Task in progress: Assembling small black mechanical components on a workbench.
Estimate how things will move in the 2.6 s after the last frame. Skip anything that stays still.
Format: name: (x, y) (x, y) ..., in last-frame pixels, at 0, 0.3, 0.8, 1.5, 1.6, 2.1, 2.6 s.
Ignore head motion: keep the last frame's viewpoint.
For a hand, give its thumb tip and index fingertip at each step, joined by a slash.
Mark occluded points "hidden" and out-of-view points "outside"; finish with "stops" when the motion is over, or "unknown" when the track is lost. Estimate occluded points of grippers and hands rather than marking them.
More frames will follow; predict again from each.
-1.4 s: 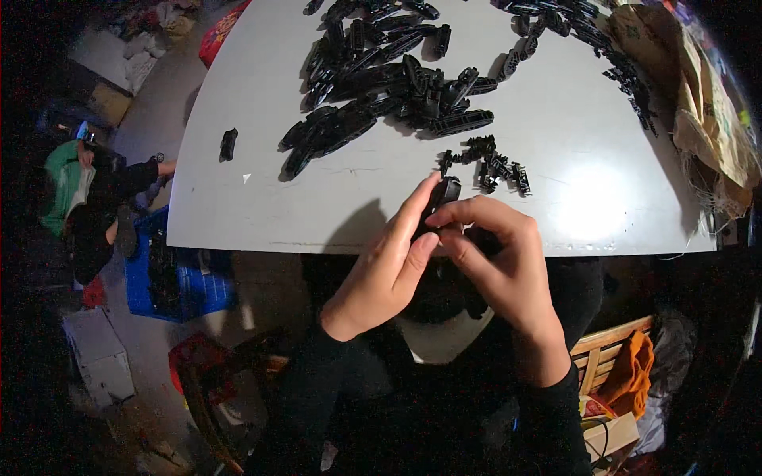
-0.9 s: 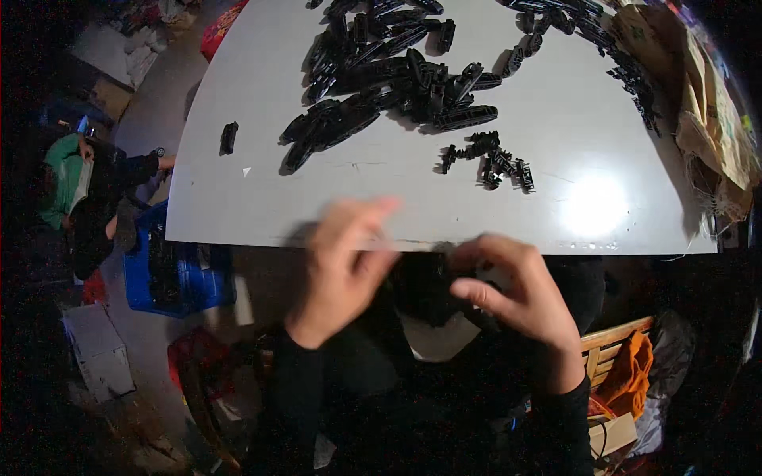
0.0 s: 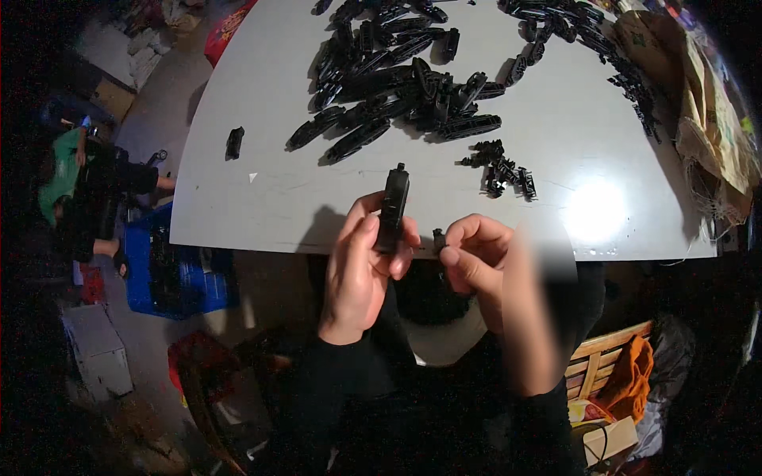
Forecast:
long black plastic housing: (392, 209) (419, 212) (457, 259) (535, 219) (545, 225) (501, 244) hidden
long black plastic housing: (357, 139) (357, 139) (357, 139) (362, 154) (366, 152) (452, 210) (528, 236)
small black plastic clip: (493, 186) (493, 186) (493, 186) (498, 208) (504, 214) (457, 226) hidden
left hand: (364, 210)/(396, 196) (408, 237)/(406, 190) (453, 280)/(459, 224) (355, 168)/(346, 157) (358, 169)/(352, 159) (422, 210)/(435, 185) (487, 227)/(495, 173)
right hand: (441, 252)/(449, 252) (432, 260)/(437, 250) (453, 263)/(466, 256) (501, 217)/(507, 212) (504, 223)/(510, 222) (452, 242)/(458, 240) (527, 219)/(525, 225)

